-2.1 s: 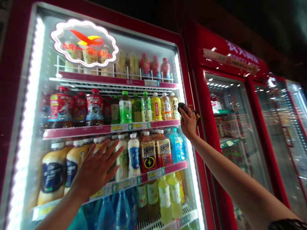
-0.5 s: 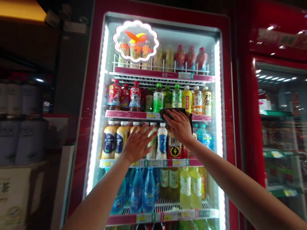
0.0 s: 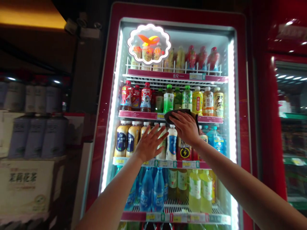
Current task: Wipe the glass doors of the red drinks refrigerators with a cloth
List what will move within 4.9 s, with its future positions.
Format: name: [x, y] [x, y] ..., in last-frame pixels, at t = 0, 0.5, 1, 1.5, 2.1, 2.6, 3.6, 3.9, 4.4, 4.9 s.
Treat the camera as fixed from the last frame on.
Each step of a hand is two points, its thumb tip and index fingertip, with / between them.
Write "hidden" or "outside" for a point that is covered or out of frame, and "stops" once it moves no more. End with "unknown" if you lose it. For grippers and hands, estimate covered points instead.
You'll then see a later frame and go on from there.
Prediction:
dark cloth with yellow trim: [182, 118] [175, 117] [166, 121] [152, 122] [145, 119] [139, 115] [117, 117] [116, 115] [116, 120] [129, 130]
left hand: [163, 147]/[169, 133] [158, 150]/[164, 136] [130, 159]/[137, 146] [133, 167]/[136, 148] [133, 170]/[136, 149] [119, 170]/[128, 156] [110, 172]/[117, 155] [111, 173]/[118, 155] [111, 173]/[117, 155] [110, 171]/[115, 154]
right hand: [177, 124]/[170, 116] [170, 123]/[162, 118] [159, 127]/[153, 123] [145, 129]/[138, 125] [136, 125]/[130, 121] [130, 121]/[124, 117] [107, 126]/[99, 123] [106, 127]/[96, 124] [105, 128]/[94, 126] [119, 136]/[111, 132]

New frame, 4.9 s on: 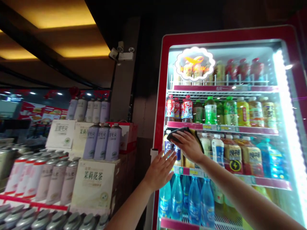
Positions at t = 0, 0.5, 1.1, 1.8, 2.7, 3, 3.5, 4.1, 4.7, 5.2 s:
dark cloth with yellow trim: [185, 136] [188, 140] [207, 134] [236, 140] [259, 142] [263, 127] [273, 128] [301, 138] outside outside
left hand: [174, 172]/[177, 157] [173, 170]/[178, 156] [193, 171]/[199, 157] [221, 168]/[225, 154] [235, 163]/[240, 149] [234, 164]/[240, 149] [234, 163]/[240, 149] [236, 161]/[247, 148] [239, 160]/[250, 148] [240, 160]/[249, 147]
right hand: [176, 141]/[169, 137] [182, 147]/[174, 143] [202, 145]/[195, 140] [231, 147]/[223, 139] [249, 146]/[240, 137] [253, 135]/[246, 125] [260, 136]/[256, 125] [281, 143]/[278, 131] [297, 147]/[291, 134] [302, 148]/[294, 136]

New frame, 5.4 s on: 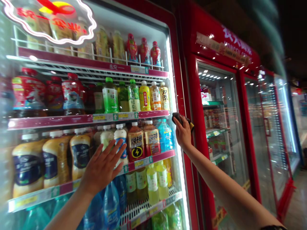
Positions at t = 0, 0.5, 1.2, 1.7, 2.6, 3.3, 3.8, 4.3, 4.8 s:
dark cloth with yellow trim: [183, 122] [187, 140] [176, 138] [166, 141] [157, 145] [144, 161] [123, 164] [122, 162] [124, 165]
left hand: [125, 162]/[127, 146] [125, 162]/[127, 146] [124, 162]/[127, 147] [125, 163]/[127, 148] [124, 165]/[127, 149] [119, 171]/[121, 152] [136, 167]/[133, 149] [132, 171]/[132, 154] [133, 175]/[133, 163]
right hand: [178, 127]/[173, 119] [183, 144]/[179, 136] [171, 147]/[165, 139] [162, 151]/[155, 143] [150, 154]/[145, 143] [142, 171]/[130, 163] [141, 159]/[138, 143] [149, 164]/[143, 154] [144, 170]/[139, 160]

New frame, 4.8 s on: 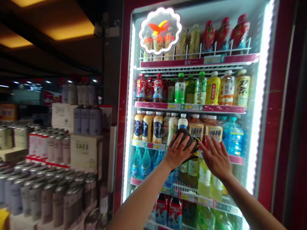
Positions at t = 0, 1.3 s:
dark cloth with yellow trim: [185, 142] [159, 146]
left hand: [191, 153]/[193, 143] [165, 147]/[164, 137]

